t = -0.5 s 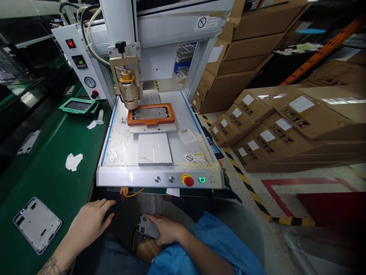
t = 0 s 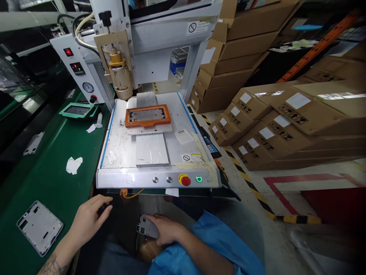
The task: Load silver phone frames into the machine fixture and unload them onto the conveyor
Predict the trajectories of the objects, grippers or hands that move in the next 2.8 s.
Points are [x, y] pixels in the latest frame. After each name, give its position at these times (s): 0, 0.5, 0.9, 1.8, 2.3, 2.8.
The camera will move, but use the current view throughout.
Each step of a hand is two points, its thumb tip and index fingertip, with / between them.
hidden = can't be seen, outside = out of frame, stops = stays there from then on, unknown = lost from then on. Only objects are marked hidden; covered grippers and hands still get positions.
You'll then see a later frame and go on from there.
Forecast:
silver phone frame: [148, 115] [148, 115] [148, 115] [157, 136] hidden hidden
silver phone frame: [148, 228] [145, 228] [142, 228] [201, 219] [169, 142] [159, 125]
orange hinged fixture lid: [148, 116] [148, 131] [152, 108] [147, 112] stops
left hand: [110, 204]/[113, 198] [152, 147]/[154, 147] [144, 100]/[151, 93] [141, 129]/[144, 109] [108, 171]/[108, 158] outside

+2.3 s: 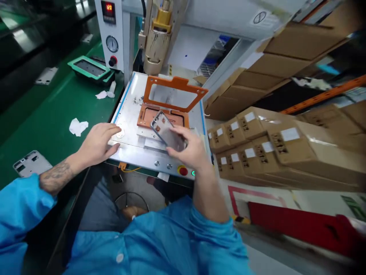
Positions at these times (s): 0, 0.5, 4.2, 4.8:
silver phone frame: [168, 132] [161, 116] [164, 92] [164, 92]
left hand: [119, 142]/[121, 130] [16, 221]/outside unknown
right hand: [163, 147]/[166, 128] [163, 123]/[164, 120] unknown

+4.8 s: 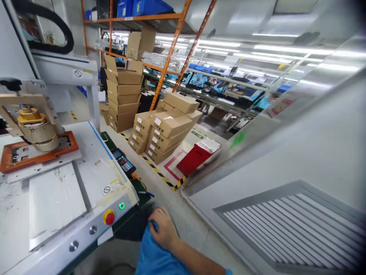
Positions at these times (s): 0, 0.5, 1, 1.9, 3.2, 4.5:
right hand: [152, 227]/[148, 224] [107, 269]/outside outside outside outside outside

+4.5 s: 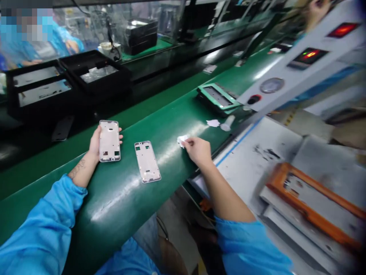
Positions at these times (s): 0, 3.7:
silver phone frame: [326, 210] [98, 120]
silver phone frame: [109, 141] [216, 167]
left hand: [99, 125]/[116, 126] [98, 133]/[85, 113]
right hand: [182, 141]/[183, 142] [206, 170]/[207, 155]

